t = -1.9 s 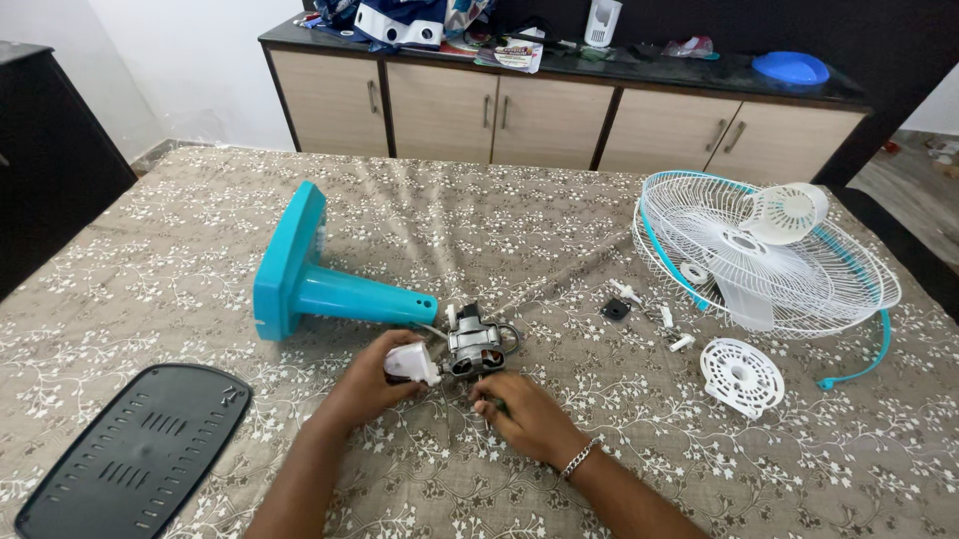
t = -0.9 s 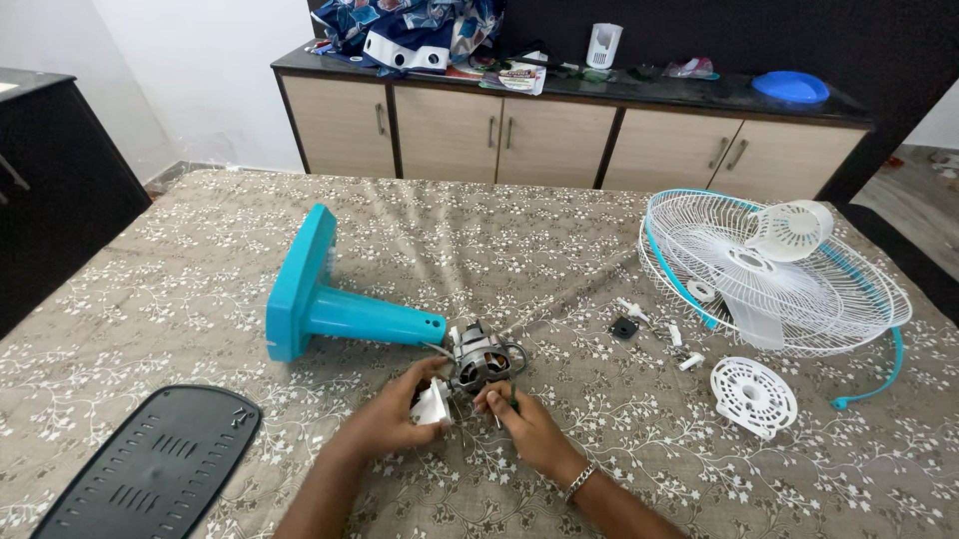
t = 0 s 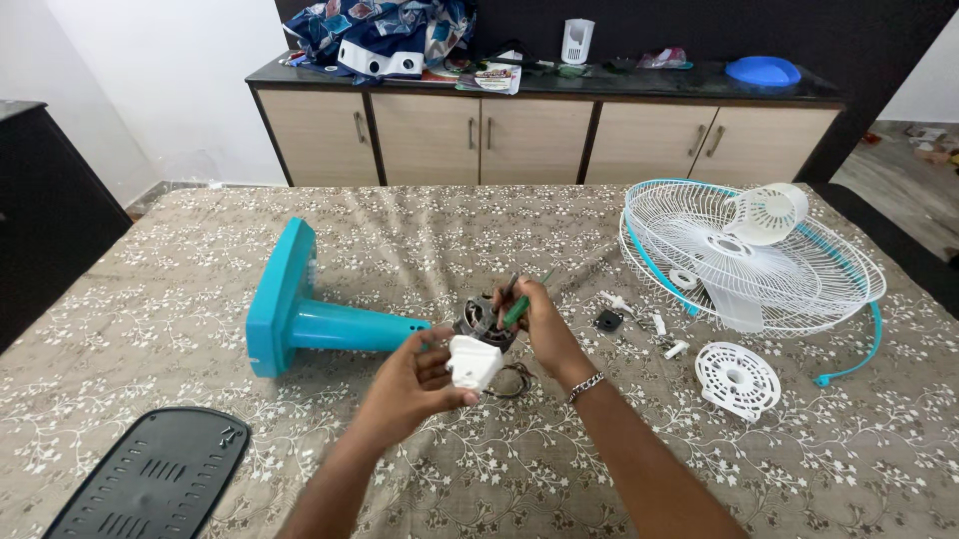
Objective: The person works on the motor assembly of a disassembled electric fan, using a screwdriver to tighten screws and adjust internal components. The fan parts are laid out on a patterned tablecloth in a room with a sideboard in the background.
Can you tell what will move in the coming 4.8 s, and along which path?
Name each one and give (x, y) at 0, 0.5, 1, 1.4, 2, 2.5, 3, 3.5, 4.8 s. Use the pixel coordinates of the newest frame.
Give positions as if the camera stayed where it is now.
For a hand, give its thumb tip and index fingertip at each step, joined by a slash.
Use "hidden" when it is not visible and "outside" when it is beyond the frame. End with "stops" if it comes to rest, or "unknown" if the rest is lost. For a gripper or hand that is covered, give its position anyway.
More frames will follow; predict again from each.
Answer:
fan motor assembly with white plastic bracket: (484, 325) (480, 347) (486, 335) (478, 342) (456, 346) (450, 364) (461, 364) (460, 365) (472, 365)
green-handled screwdriver: (520, 305) (506, 316) (512, 296) (530, 305) (508, 372) (506, 363) (520, 350) stops
left hand: (470, 395)/(450, 333) (445, 365)/(435, 335) (477, 334)/(475, 306) (489, 329)/(479, 318) (433, 327)/(424, 325) (429, 358)/(406, 352) (434, 413)/(420, 406) (387, 371)/(383, 353) (479, 399)/(474, 332)
right hand: (527, 278)/(495, 302) (512, 292)/(493, 318) (504, 277)/(486, 289) (524, 285)/(505, 289) (474, 378)/(488, 361) (479, 372)/(492, 366) (498, 357)/(504, 355) (497, 355)/(502, 356) (500, 368)/(495, 337)

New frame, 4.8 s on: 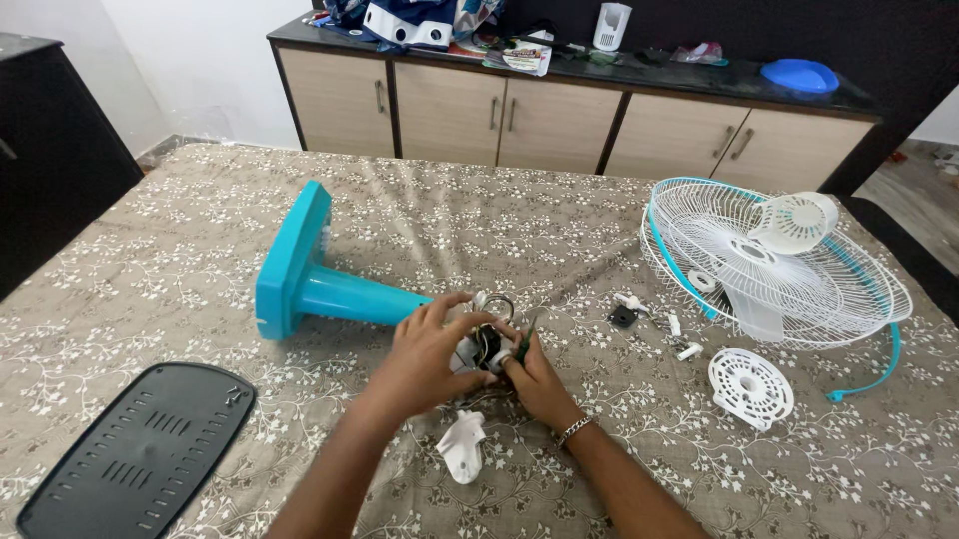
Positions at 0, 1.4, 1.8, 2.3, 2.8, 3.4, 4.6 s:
fan motor assembly with white plastic bracket: (479, 349) (458, 356) (463, 347) (455, 346) (455, 339) stops
green-handled screwdriver: (524, 343) (496, 354) (495, 341) (516, 325) (521, 330) (513, 349) (497, 342)
left hand: (486, 383)/(485, 316) (464, 399)/(481, 341) (470, 377)/(487, 343) (467, 374)/(484, 335) (467, 363)/(482, 321) stops
right hand: (507, 355)/(504, 323) (477, 365)/(476, 320) (477, 356)/(485, 314) (516, 328)/(512, 313) (510, 333)/(507, 331) (497, 349)/(514, 343) (490, 355)/(494, 325)

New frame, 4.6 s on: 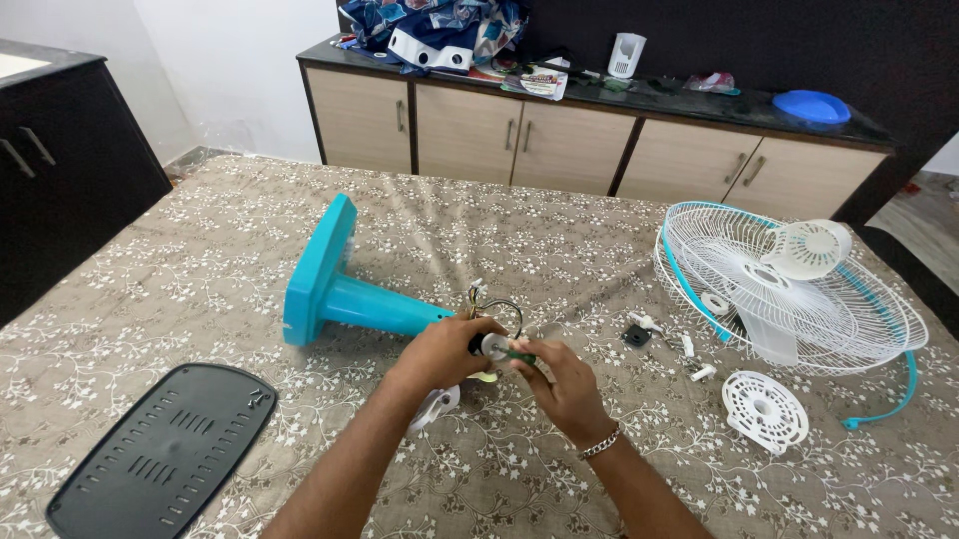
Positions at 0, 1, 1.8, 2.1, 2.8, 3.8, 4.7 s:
green-handled screwdriver: (518, 355) (521, 363) (516, 363) (517, 370) (530, 362) (530, 363) (516, 382)
right hand: (511, 367)/(516, 339) (525, 380)/(516, 357) (523, 383)/(511, 367) (509, 383)/(513, 355) (516, 367)/(532, 354) (515, 373)/(528, 355) (506, 393)/(503, 374)

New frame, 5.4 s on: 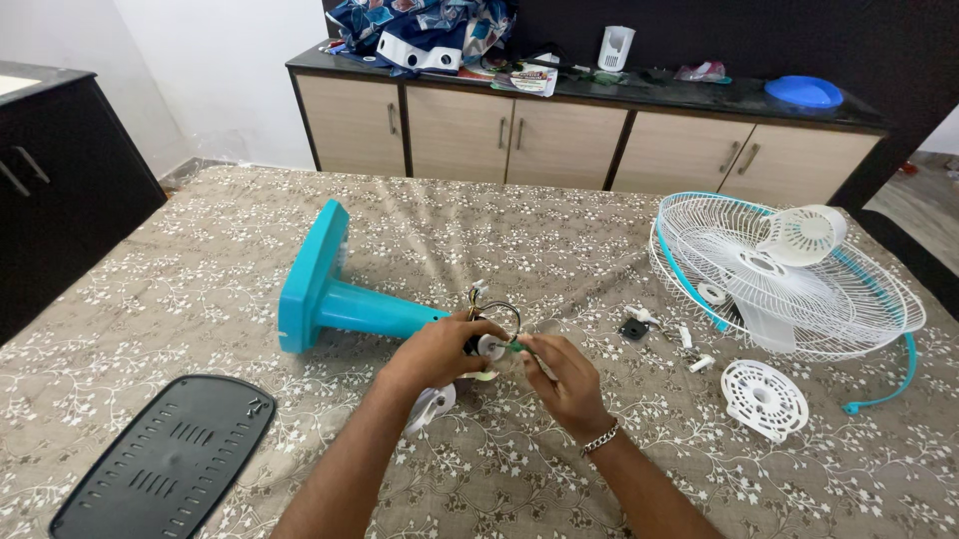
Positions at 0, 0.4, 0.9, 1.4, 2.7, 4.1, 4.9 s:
right hand: (523, 359)/(522, 338) (518, 362)/(521, 331) (520, 358)/(522, 330) (519, 362)/(520, 337) (509, 388)/(499, 369) (502, 381)/(495, 362) (502, 376)/(500, 347)

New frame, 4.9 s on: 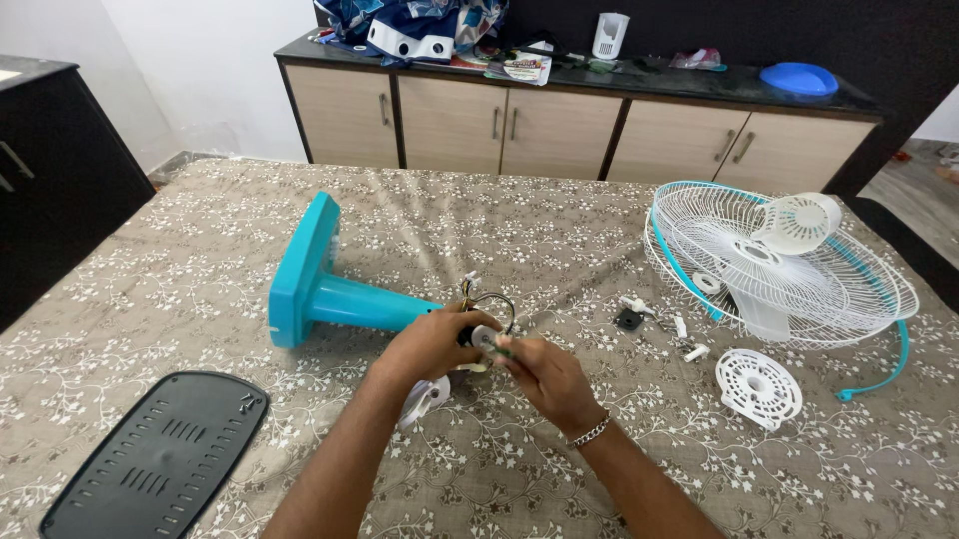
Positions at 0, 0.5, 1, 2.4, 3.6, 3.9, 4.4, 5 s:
right hand: (498, 367)/(495, 337) (508, 363)/(501, 338) (506, 367)/(499, 341) (485, 379)/(478, 354) (494, 372)/(491, 349) (502, 369)/(496, 350) (499, 363)/(494, 333) (507, 369)/(503, 336)

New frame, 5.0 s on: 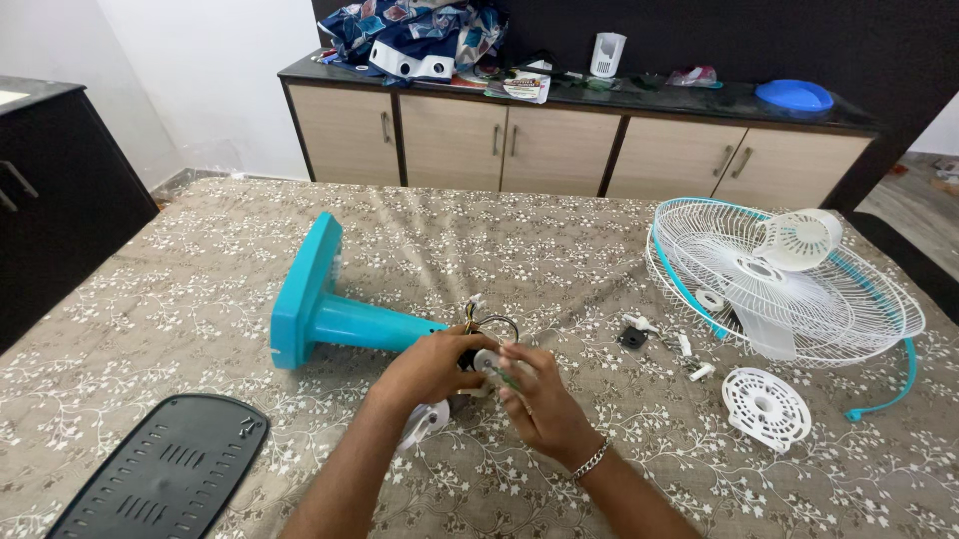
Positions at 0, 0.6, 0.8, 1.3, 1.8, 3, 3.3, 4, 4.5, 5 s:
fan motor assembly with white plastic bracket: (468, 362) (469, 363) (469, 361) (470, 365) (477, 373) (493, 384) (492, 388) stops
green-handled screwdriver: (508, 379) (506, 372) (503, 372) (540, 360) (551, 360) (561, 365) (576, 352) (541, 389) (548, 383) (562, 380)
left hand: (485, 389)/(496, 350) (487, 385)/(499, 350) (485, 386)/(495, 346) (484, 389)/(497, 355) (493, 401)/(502, 364) (504, 404)/(518, 388) (494, 429)/(517, 387) (491, 428)/(503, 360) (487, 426)/(511, 375) (498, 432)/(525, 392)
right hand: (508, 393)/(504, 360) (496, 395)/(490, 382) (510, 391)/(496, 368) (527, 364)/(539, 356) (537, 355)/(549, 356) (551, 354)/(552, 359) (573, 333)/(562, 349) (531, 381)/(530, 392) (540, 395)/(537, 389) (552, 376)/(551, 383)

